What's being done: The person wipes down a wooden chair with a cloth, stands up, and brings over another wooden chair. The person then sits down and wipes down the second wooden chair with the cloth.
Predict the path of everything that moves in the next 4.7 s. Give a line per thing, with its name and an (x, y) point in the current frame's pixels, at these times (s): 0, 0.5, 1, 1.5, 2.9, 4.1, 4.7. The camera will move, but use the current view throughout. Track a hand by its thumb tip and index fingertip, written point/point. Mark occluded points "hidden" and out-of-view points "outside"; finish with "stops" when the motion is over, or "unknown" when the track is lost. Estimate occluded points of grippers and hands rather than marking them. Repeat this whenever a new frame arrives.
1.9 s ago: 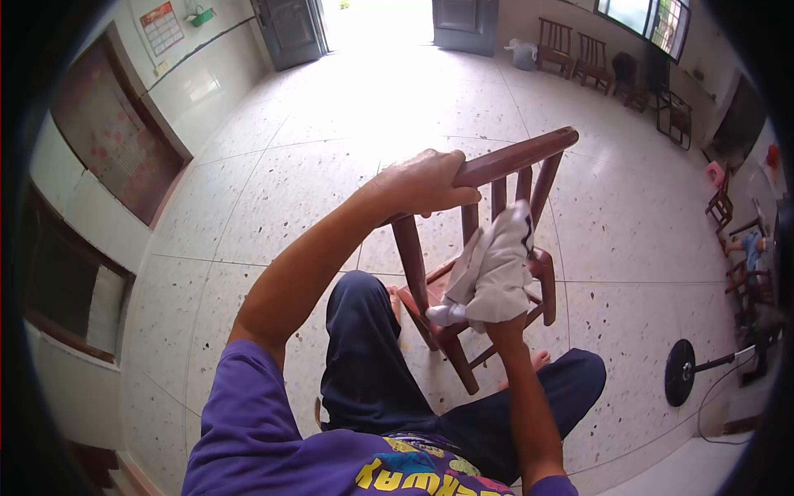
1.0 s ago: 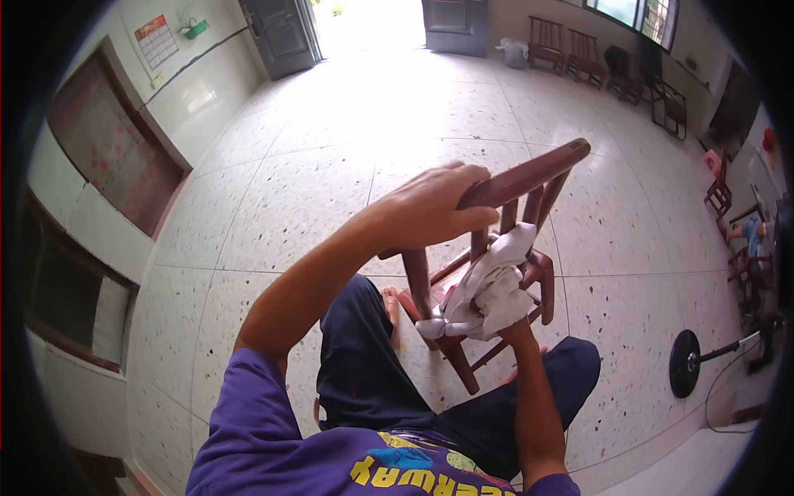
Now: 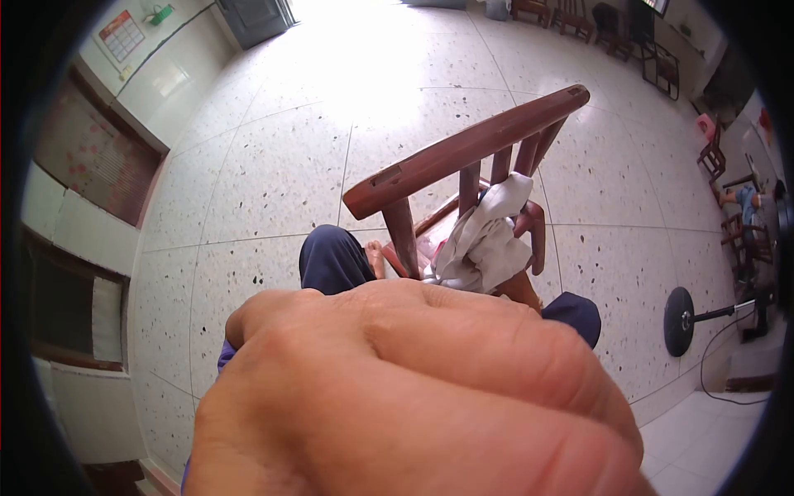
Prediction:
red-brown wooden chair: (468, 198) (467, 200) (474, 204) (474, 207) (495, 234) (517, 301) (532, 314)
white cloth: (484, 242) (481, 246) (484, 253) (485, 254) (448, 303) (604, 281) (530, 277)
left hand: outside outside/(338, 494) outside outside (467, 219)/(453, 175) (544, 445)/(586, 407) (523, 280)/(531, 243)
right hand: (473, 278)/(474, 255) (473, 269)/(478, 243) (472, 282)/(473, 260) (477, 282)/(481, 252) (434, 299)/(435, 291) (586, 285)/(602, 246) (630, 271)/(645, 240)

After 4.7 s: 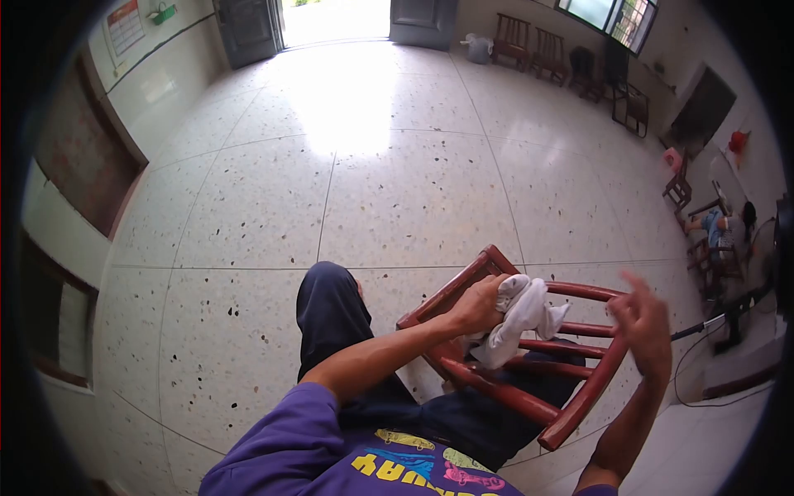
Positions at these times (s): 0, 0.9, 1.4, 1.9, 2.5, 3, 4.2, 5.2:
red-brown wooden chair: (527, 345) (537, 345) (546, 342) (544, 340) (530, 338) (524, 340) (528, 341) (533, 346)
white cloth: (519, 314) (497, 340) (595, 306) (490, 331) (488, 315) (468, 319) (489, 345) (499, 345)
left hand: (512, 316)/(518, 283) (507, 335)/(511, 324) (601, 296)/(614, 275) (493, 323)/(505, 314) (479, 308)/(493, 300) (461, 310)/(479, 304) (493, 333)/(498, 322) (509, 338)/(513, 323)
right hand: (612, 302)/(622, 276) (643, 276)/(643, 273) (646, 275)/(646, 274) (636, 277)/(633, 279) stops

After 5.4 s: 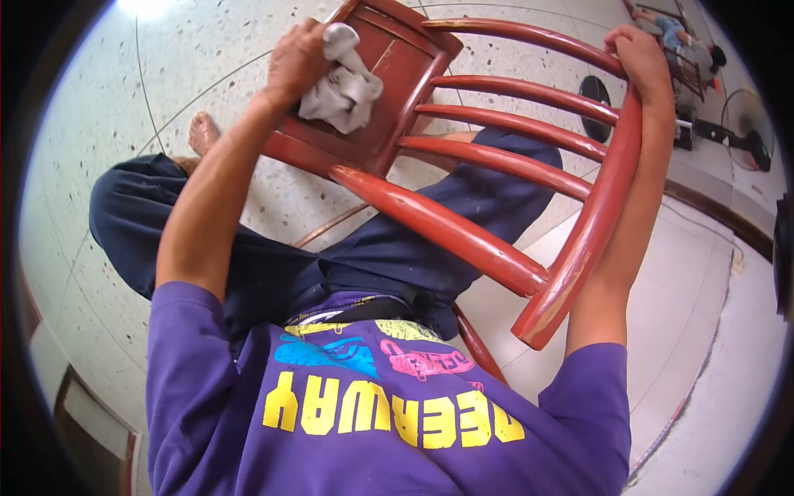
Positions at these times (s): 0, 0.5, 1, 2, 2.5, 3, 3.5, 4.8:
red-brown wooden chair: (440, 112) (431, 113) (434, 113) (419, 62) outside outside outside (442, 97)
white cloth: (342, 84) (341, 78) (358, 108) (207, 18) (171, 15) outside outside (325, 91)
left hand: (333, 54)/(331, 36) (326, 47)/(318, 30) (344, 77)/(340, 56) (221, 17)/(220, 27) (180, 3)/(176, 6) outside (323, 7)/outside (284, 69)/(285, 57)

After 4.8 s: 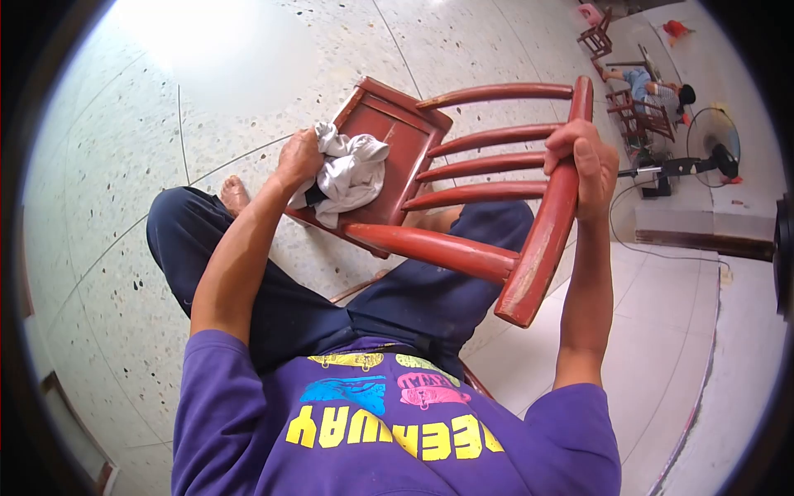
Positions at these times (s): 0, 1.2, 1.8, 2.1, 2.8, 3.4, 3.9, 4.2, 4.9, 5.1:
red-brown wooden chair: (437, 174) (454, 179) (463, 162) (444, 154) (450, 130) (406, 157) (427, 132) (413, 150) (533, 147) (533, 147)
white cloth: (347, 171) (355, 184) (356, 183) (356, 181) (359, 180) (357, 179) (359, 180) (358, 181) (403, 161) (406, 151)
left hand: (317, 149)/(317, 139) (331, 160)/(327, 145) (330, 161)/(326, 148) (334, 163)/(326, 148) (334, 161)/(326, 146) (332, 158)/(327, 147) (338, 157)/(331, 143) (335, 159)/(328, 147) (394, 148)/(404, 133) (393, 138)/(398, 126)
right hand: (581, 140)/(554, 145) (593, 438)/(493, 430) unknown

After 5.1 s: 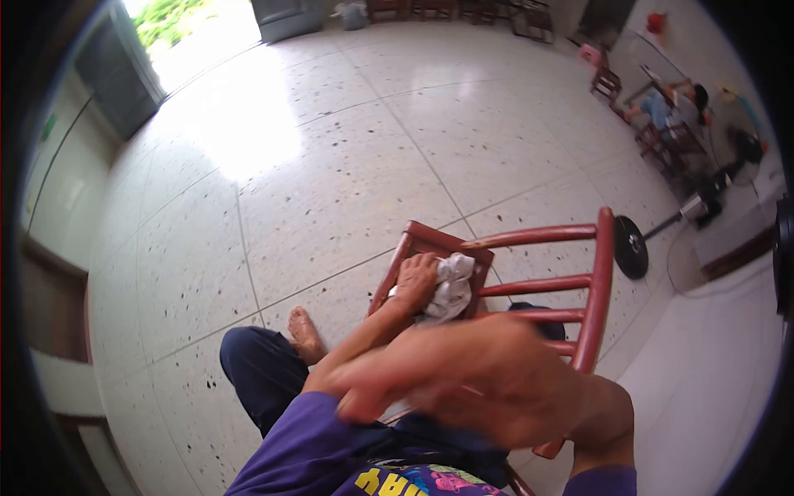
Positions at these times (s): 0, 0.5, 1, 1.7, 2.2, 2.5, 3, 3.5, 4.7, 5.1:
white cloth: (448, 285) (428, 330) (417, 338) (421, 355) (425, 311) (423, 308) (427, 312) (424, 311) (422, 296) (423, 294)
left hand: (434, 276)/(437, 262) (415, 323)/(418, 309) (417, 342)/(410, 315) (420, 338)/(419, 311) (413, 326)/(416, 302) (408, 322)/(411, 303) (419, 341)/(410, 299) (412, 326)/(410, 301) stops
right hand: (412, 400)/(358, 390) outside (381, 470)/(383, 447) (389, 386)/(371, 367) (402, 396)/(389, 381) (387, 397)/(376, 380) (377, 400)/(374, 387) (385, 406)/(375, 389) (398, 363)/(398, 355) (396, 372)/(392, 351)

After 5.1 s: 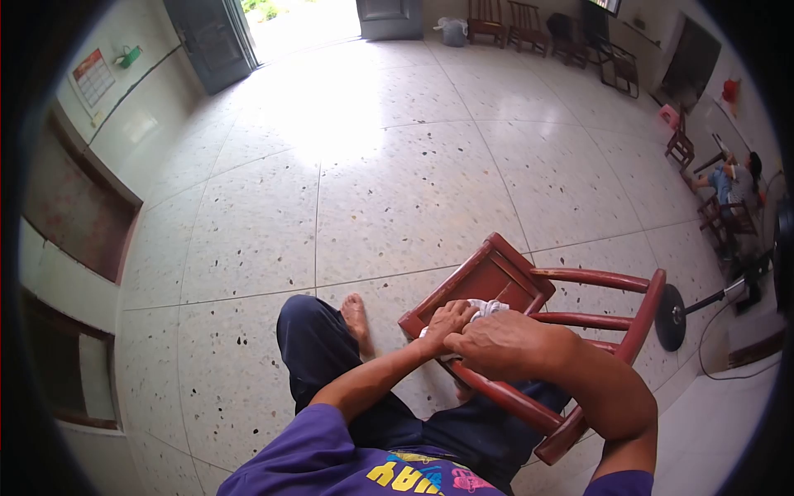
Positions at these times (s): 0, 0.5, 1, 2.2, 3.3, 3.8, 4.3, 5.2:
white cloth: (486, 309) (486, 308) (486, 309) (486, 310) (486, 310) (486, 310) (487, 309) (509, 278)
left hand: (473, 334)/(477, 308) (473, 333)/(477, 309) (472, 332)/(476, 308) (472, 331)/(476, 308) (471, 331)/(476, 308) (472, 332)/(476, 309) (471, 330)/(477, 309) (503, 285)/(512, 262)
right hand: (465, 363)/(465, 344) (462, 376)/(470, 345) (462, 382)/(470, 348) (470, 356)/(472, 349) (464, 364)/(472, 349) (468, 357)/(470, 350) (469, 356)/(472, 348) (479, 366)/(477, 361)

